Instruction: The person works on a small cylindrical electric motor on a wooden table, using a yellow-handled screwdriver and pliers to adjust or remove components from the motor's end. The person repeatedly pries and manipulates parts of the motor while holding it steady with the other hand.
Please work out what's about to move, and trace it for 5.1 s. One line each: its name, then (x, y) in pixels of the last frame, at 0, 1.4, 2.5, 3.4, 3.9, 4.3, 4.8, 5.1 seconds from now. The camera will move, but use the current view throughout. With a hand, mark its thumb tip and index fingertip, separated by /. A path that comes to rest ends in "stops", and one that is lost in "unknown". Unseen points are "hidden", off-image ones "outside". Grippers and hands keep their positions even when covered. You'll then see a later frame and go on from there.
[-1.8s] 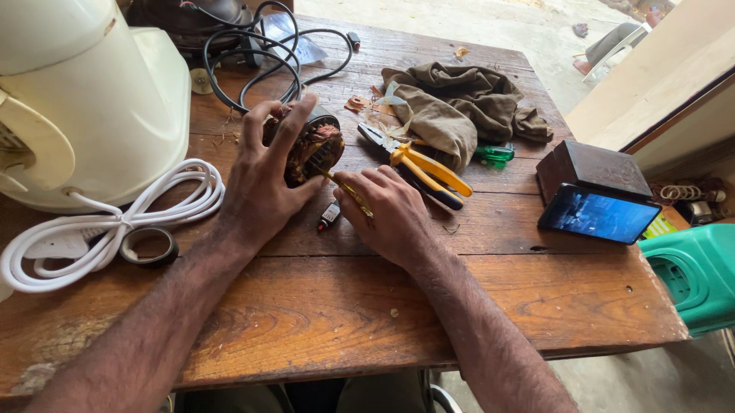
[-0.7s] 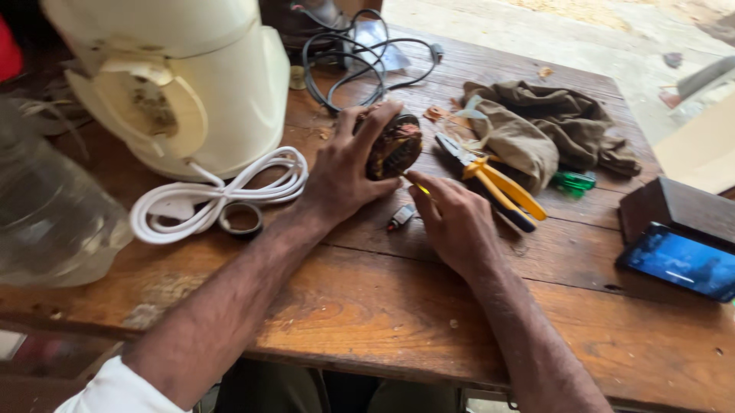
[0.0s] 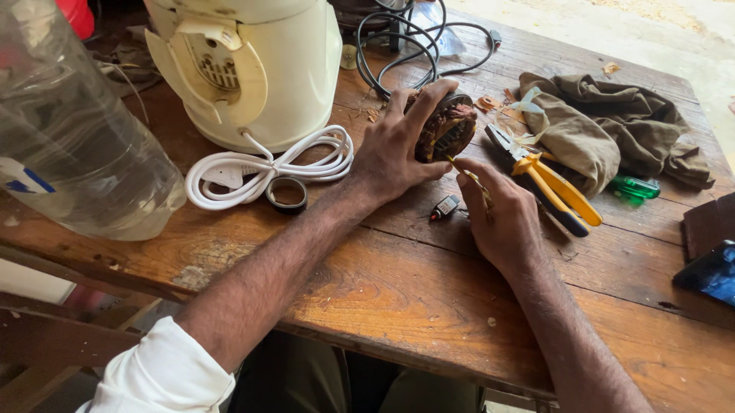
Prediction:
cylindrical motor stator with copper windings: (444, 125) (439, 137) (440, 117) (431, 96) (425, 93) (421, 92) stops
yellow-handled screwdriver: (472, 180) (482, 171) stops
yellow-handled pliers: (536, 173) (536, 173) (534, 145) (453, 178) (443, 181) (443, 170) stops
left hand: (459, 163)/(451, 84) (428, 176)/(449, 91) (439, 167)/(440, 64) (441, 131)/(425, 48) (430, 136)/(417, 46) (424, 132)/(414, 44) (422, 132)/(414, 51) (415, 134)/(413, 53)
right hand: (461, 178)/(459, 161) (492, 167)/(507, 165) (528, 152)/(551, 164) (471, 191)/(454, 206) (458, 193)/(440, 200) (464, 184)/(444, 193) stops

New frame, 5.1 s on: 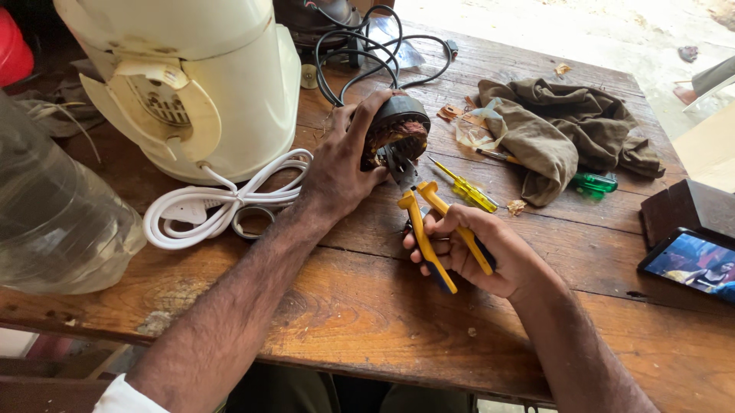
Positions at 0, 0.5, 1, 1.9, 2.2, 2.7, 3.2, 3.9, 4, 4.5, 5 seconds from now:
cylindrical motor stator with copper windings: (395, 132) (400, 131) (407, 133) (412, 132) (413, 131) (413, 131) (405, 128) (386, 136) (386, 136) (396, 140) (391, 134)
yellow-handled pliers: (423, 201) (428, 199) (437, 202) (436, 207) (434, 205) (437, 204) (436, 196) (481, 176) (495, 165) (510, 165) (493, 160)
left hand: (394, 168)/(386, 94) (402, 168)/(392, 94) (411, 174)/(406, 92) (414, 153)/(408, 95) (413, 152)/(407, 96) (411, 146)/(405, 97) (403, 137)/(392, 85) (385, 140)/(378, 91) (383, 141)/(378, 92) (389, 150)/(390, 99) (398, 147)/(384, 92)
right hand: (444, 219)/(427, 228) (444, 212)/(427, 217) (445, 215)/(433, 226) (427, 229)/(434, 239) (428, 232)/(432, 237) (425, 236)/(443, 222) (429, 230)/(445, 191) (485, 206)/(502, 191) (495, 193)/(510, 180) (508, 202)/(518, 178) (507, 183)/(507, 177)

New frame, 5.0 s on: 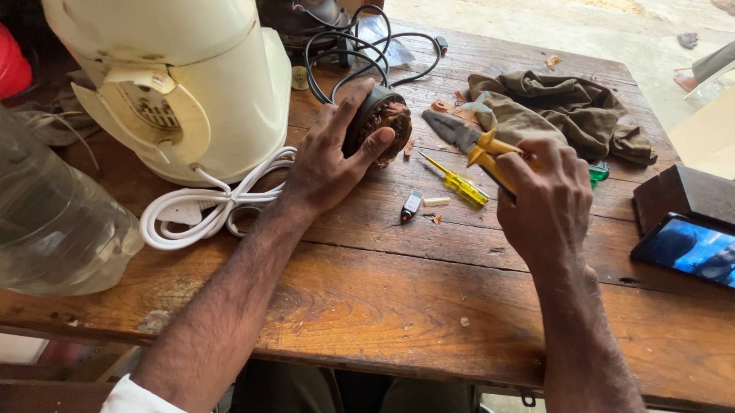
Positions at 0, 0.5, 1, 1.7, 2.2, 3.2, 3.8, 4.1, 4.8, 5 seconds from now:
cylindrical motor stator with copper windings: (378, 125) (381, 128) (391, 130) (408, 143) (397, 131) (396, 131) (396, 132) (402, 132) (386, 127) (384, 131)
yellow-handled pliers: (486, 149) (437, 172) (434, 176) (432, 188) (448, 176) (436, 178) (431, 183) (434, 184) (451, 170) (454, 169)
left hand: (385, 138)/(369, 83) (393, 151)/(378, 90) (399, 152)/(387, 91) (414, 164)/(412, 110) (401, 145)/(390, 95) (398, 144)/(390, 95) (406, 149)/(393, 92) (412, 154)/(403, 98) (393, 144)/(381, 94) (387, 143)/(378, 97)
right hand: (501, 173)/(501, 166) (457, 198)/(448, 180) (450, 203)/(447, 185) (448, 210)/(443, 201) (462, 199)/(462, 184) (460, 202)/(453, 185) (447, 209)/(451, 202) (451, 213)/(447, 203) (460, 189)/(464, 181) (465, 190)/(469, 179)

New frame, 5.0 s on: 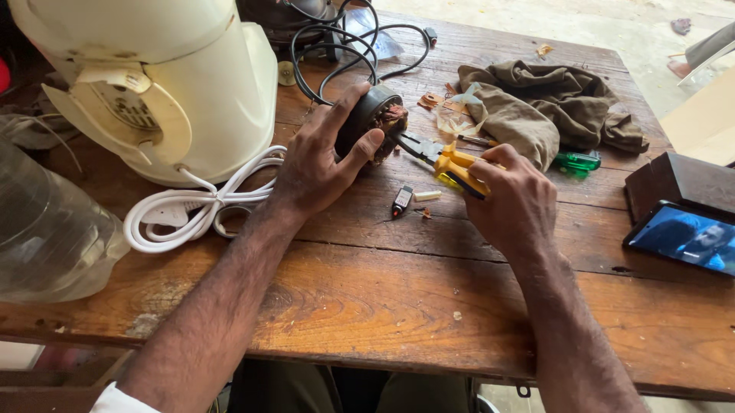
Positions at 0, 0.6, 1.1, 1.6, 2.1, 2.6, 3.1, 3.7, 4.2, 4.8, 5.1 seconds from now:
cylindrical motor stator with copper windings: (372, 123) (372, 123) (381, 122) (356, 113) (342, 115) (342, 108) (343, 113) (354, 114) (361, 129) stops
yellow-handled screwdriver: (446, 179) (446, 179) (446, 179) (446, 179) (446, 179) (446, 179) (446, 179) (446, 179) (446, 179) (451, 155) (423, 177)
yellow-handled pliers: (451, 163) (430, 169) (425, 168) (407, 164) (395, 162) (424, 160) (448, 163) (480, 148) (483, 160) (475, 161) (475, 161)
left hand: (376, 136)/(365, 85) (376, 136)/(365, 85) (383, 137)/(370, 84) (365, 128)/(349, 74) (347, 129)/(334, 77) (331, 113)/(329, 66) (343, 124)/(329, 80) (353, 146)/(335, 79) (362, 153)/(349, 88) (370, 166)/(349, 84) (373, 170)/(349, 88)
right hand: (463, 185)/(468, 174) (448, 191)/(449, 181) (452, 187)/(454, 174) (429, 176)/(438, 156) (408, 193)/(413, 182) (429, 168)/(463, 158) (455, 173)/(486, 178) (481, 167)/(512, 168) (480, 170)/(507, 172) (450, 169)/(448, 150) (406, 186)/(413, 180)

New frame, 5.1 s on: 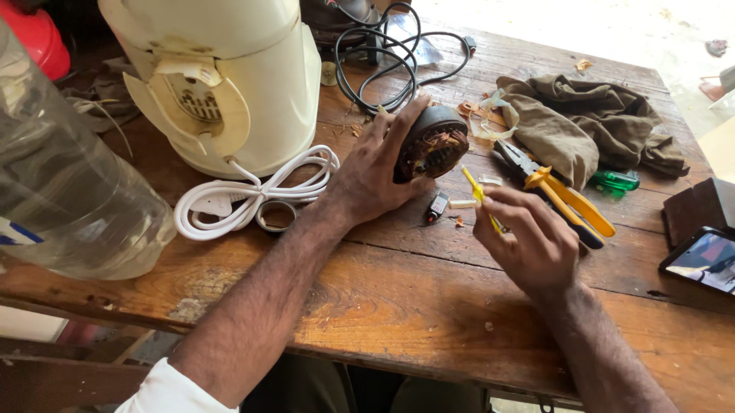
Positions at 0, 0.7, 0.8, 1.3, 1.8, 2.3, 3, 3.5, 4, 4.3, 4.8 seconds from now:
yellow-handled screwdriver: (480, 196) (446, 195) (446, 195) (459, 204) (456, 197) (456, 194) stops
left hand: (433, 186)/(423, 102) (432, 182)/(421, 100) (430, 182)/(422, 100) (437, 160)/(426, 100) (440, 157)/(429, 100) (439, 154)/(425, 100) (441, 150)/(426, 99) stops
right hand: (477, 209)/(488, 204) (455, 218)/(455, 210) (455, 223)/(455, 211) (455, 213)/(456, 189) (454, 204)/(451, 183) (456, 204)/(450, 185) (459, 201)/(451, 181) stops

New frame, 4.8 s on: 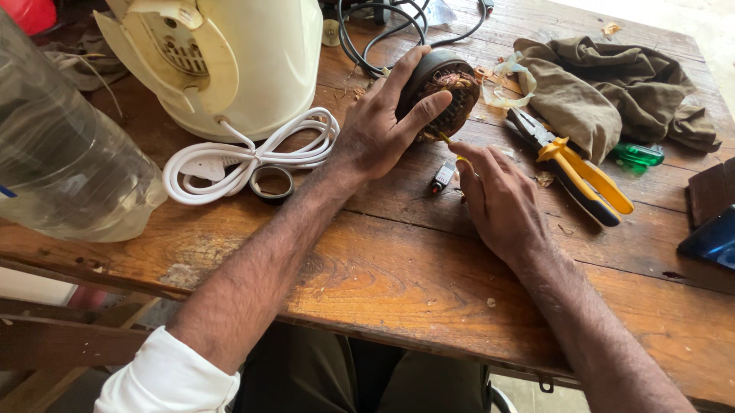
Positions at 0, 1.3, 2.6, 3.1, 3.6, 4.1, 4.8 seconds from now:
yellow-handled screwdriver: (459, 156) (510, 164) (509, 165) (509, 165) (509, 165) (509, 165) hidden
yellow-handled pliers: (563, 158) (563, 158) (576, 109) (567, 102) (517, 130) (500, 139) (488, 144)
left hand: (439, 103)/(422, 50) (434, 121)/(438, 63) (441, 152)/(439, 56) (437, 147)/(432, 56) (436, 144)/(422, 50) (439, 147)/(425, 50) (433, 140)/(423, 48)
right hand: (463, 165)/(455, 145) (531, 153)/(542, 144) (556, 130)/(580, 145) (554, 143)/(571, 138) (519, 158)/(540, 152) (508, 169)/(522, 158) (498, 166)/(506, 153)

